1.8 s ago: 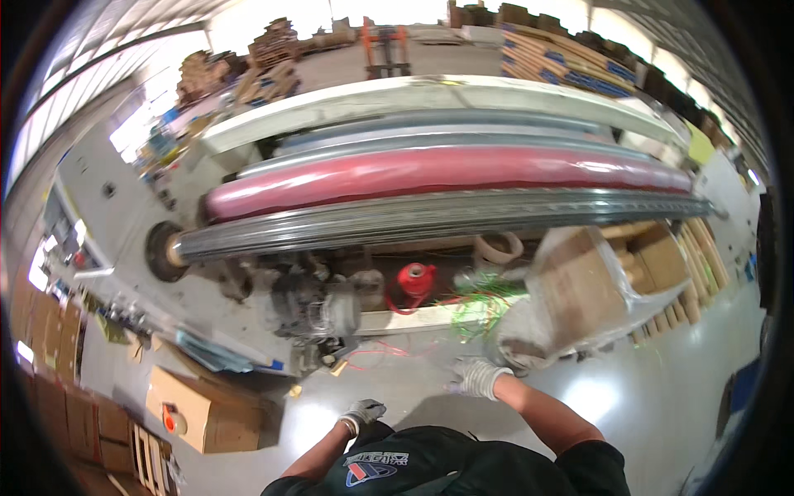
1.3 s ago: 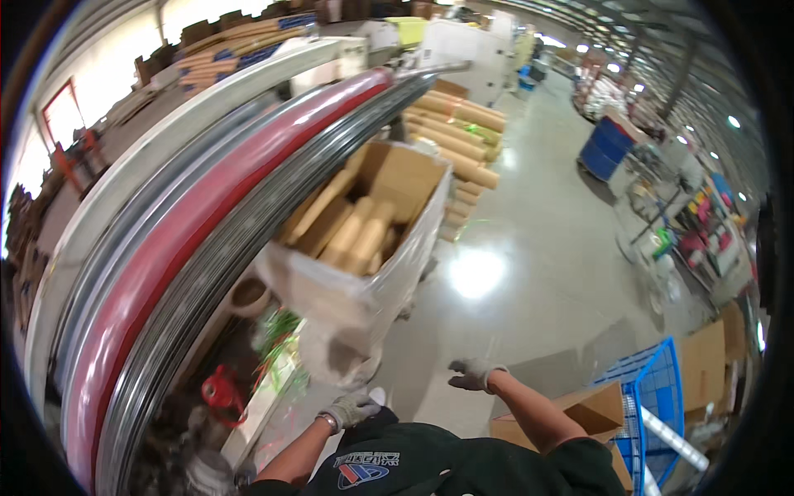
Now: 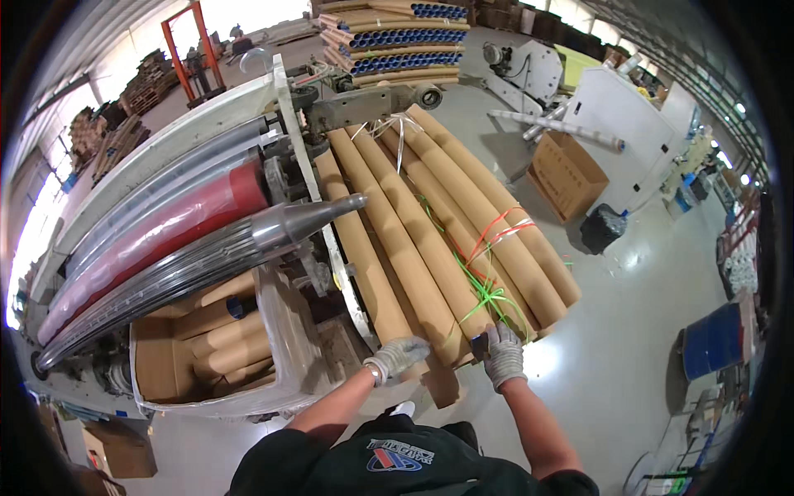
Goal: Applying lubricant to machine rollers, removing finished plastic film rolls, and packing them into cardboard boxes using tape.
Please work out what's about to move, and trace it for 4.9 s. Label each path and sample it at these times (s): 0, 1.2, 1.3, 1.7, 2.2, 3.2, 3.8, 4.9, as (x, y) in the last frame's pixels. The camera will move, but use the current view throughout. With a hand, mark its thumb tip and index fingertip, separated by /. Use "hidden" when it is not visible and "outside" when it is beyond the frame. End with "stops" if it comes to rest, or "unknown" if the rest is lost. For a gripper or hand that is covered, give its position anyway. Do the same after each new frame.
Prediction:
long cardboard core tube: (418, 232) (517, 168) (518, 200) (466, 199) (336, 199) (110, 304) (92, 322) (79, 321)
short cardboard core tube: hidden hidden hidden hidden hidden (232, 352) (247, 355) (285, 240)
left hand: (425, 354)/(426, 347) (502, 273)/(477, 223) (493, 241)/(500, 192) (395, 233)/(408, 178) (475, 190)/(477, 131) (133, 311)/(113, 271) (110, 331)/(91, 297) (136, 327)/(121, 273)
right hand: (487, 353)/(491, 325) (535, 194)/(526, 192) (569, 170)/(550, 164) (606, 174)/(591, 174) (407, 256)/(398, 244) (236, 366)/(237, 354) (238, 362)/(222, 337) (239, 262)/(233, 253)

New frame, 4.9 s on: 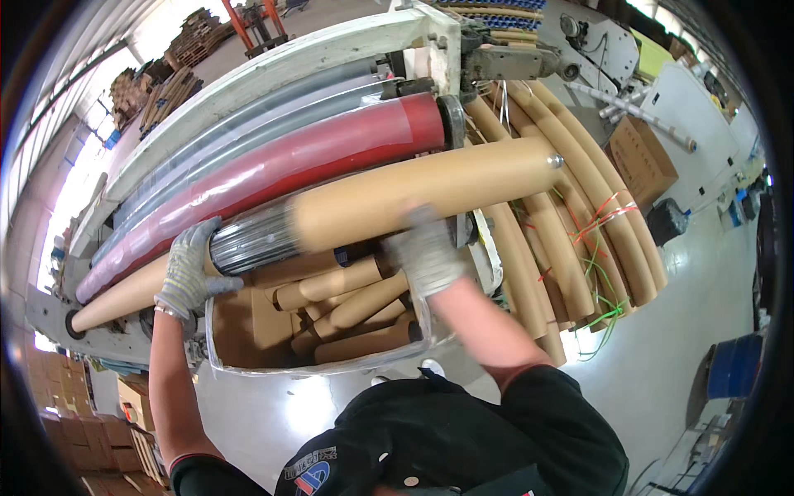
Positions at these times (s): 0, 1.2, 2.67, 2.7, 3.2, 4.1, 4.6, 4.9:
long cardboard core tube: (143, 285) (104, 303) (114, 298) stops
short cardboard core tube: (428, 190) (302, 212) stops
clear plastic film sheet: (242, 143) (242, 143) (196, 171) (194, 173) (198, 179) (189, 182) (181, 189) (176, 188)
left hand: (234, 288)/(213, 222) (237, 447)/(232, 436) (77, 356)/(80, 354) (76, 359)/(79, 357) (72, 361)/(75, 357) (42, 320)/(39, 322) unknown
right hand: (410, 210)/(392, 199) (148, 301)/(133, 264) (108, 255)/(116, 244) (106, 256)/(115, 245) (105, 259)/(114, 243) (100, 262)/(110, 252) (88, 275)/(100, 261) (86, 282)/(99, 269)

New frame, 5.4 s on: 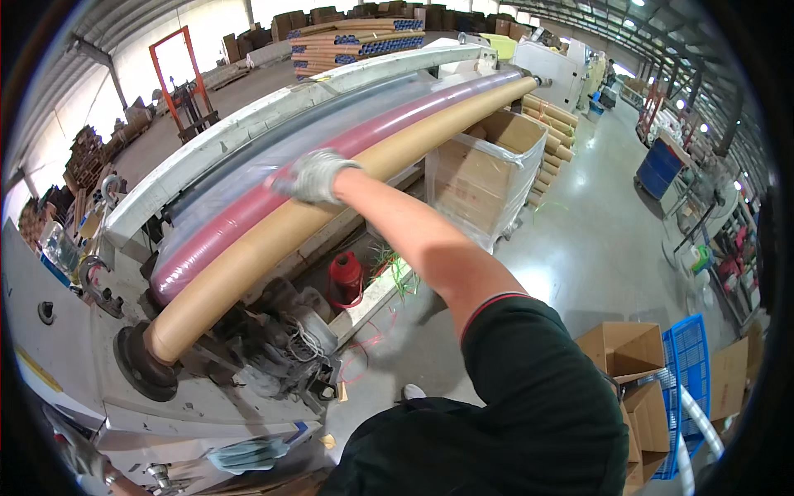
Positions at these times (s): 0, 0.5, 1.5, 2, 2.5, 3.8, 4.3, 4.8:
right hand: (276, 188)/(300, 173) (425, 325)/(435, 326) (405, 392)/(413, 388) (404, 397)/(412, 394) (413, 395)/(421, 394) (390, 423)/(396, 419) (396, 382)/(401, 380) (371, 390)/(373, 386)

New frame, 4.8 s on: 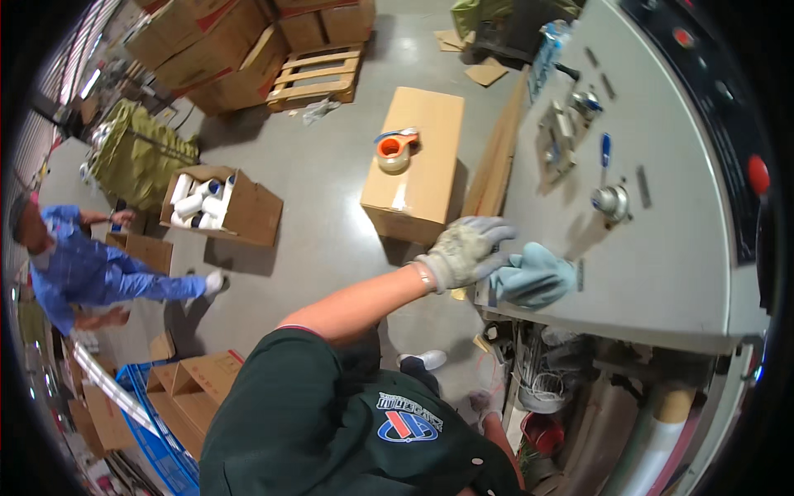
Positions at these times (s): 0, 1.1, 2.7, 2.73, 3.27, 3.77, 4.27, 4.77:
orange and blue tape dispenser: (395, 149) (402, 152) (275, 296) (273, 304) (244, 417) (240, 266) (393, 166) (441, 187)
taped brown cardboard box: (413, 161) (423, 156) (281, 207) (273, 216) (197, 306) (185, 293) (185, 293) hidden
left hand: (507, 260)/(514, 235) (389, 156)/(386, 147) (276, 310)/(280, 306) (274, 318)/(277, 313) (251, 414)/(253, 409) (268, 287)/(258, 268) (382, 191)/(394, 182) (495, 146)/(510, 142)
right hand: (469, 401)/(469, 401) (440, 216)/(457, 221) (341, 246)/(350, 239) (334, 254)/(343, 247) (227, 352)/(229, 351) (257, 265)/(252, 271) (394, 182)/(392, 173) (431, 193)/(443, 203)

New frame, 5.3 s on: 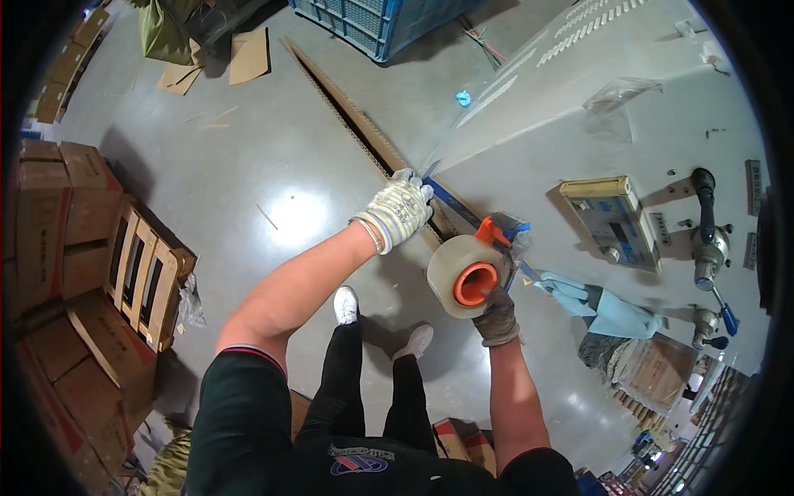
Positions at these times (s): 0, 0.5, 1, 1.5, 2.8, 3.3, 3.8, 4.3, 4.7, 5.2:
orange and blue tape dispenser: (478, 263) (456, 281) (412, 311) (351, 286) (293, 211) (276, 263) (270, 272) (236, 271) (220, 256) (241, 250)
brown cardboard box with red stripe: (378, 155) (327, 247) (299, 291) (321, 300) (307, 259) (307, 251) (302, 252) stops
left hand: (420, 222)/(417, 210) (305, 330)/(303, 317) (176, 281)/(173, 275) (256, 301)/(251, 263) (306, 290)/(278, 278) (296, 241)/(278, 219) (305, 260)/(314, 255) (322, 265)/(330, 264) (205, 218)/(210, 222) (228, 212)/(221, 217)
right hand: (487, 289)/(477, 264) (462, 300)/(487, 264) (431, 334)/(460, 301) (389, 315)/(401, 278) (398, 215)/(420, 180) (382, 289)/(390, 239) (379, 301)/(356, 267) (363, 302)/(336, 262) (289, 284)/(265, 243) (275, 276)/(262, 242)

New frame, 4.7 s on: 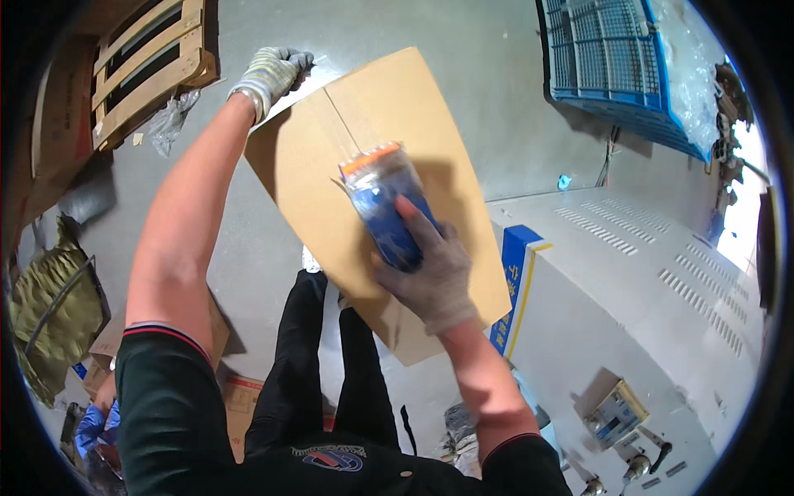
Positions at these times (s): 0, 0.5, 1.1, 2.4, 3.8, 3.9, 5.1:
orange and blue tape dispenser: (388, 205) (378, 188) (513, 360) (539, 397) outside outside hidden
brown cardboard box with red stripe: (378, 198) (380, 201) (418, 238) (367, 214) (463, 389) stops
left hand: (309, 60)/(308, 70) (355, 89)/(328, 79) (448, 195)/(448, 156) (436, 334)/(459, 318) (574, 455)/(599, 449) (586, 474)/(612, 470) (678, 477)/(695, 458)
right hand: (382, 267)/(402, 198) (362, 233)/(380, 178) (451, 369)/(473, 336) (496, 360)/(519, 342) (509, 467)/(515, 459) (519, 478)/(530, 473) outside

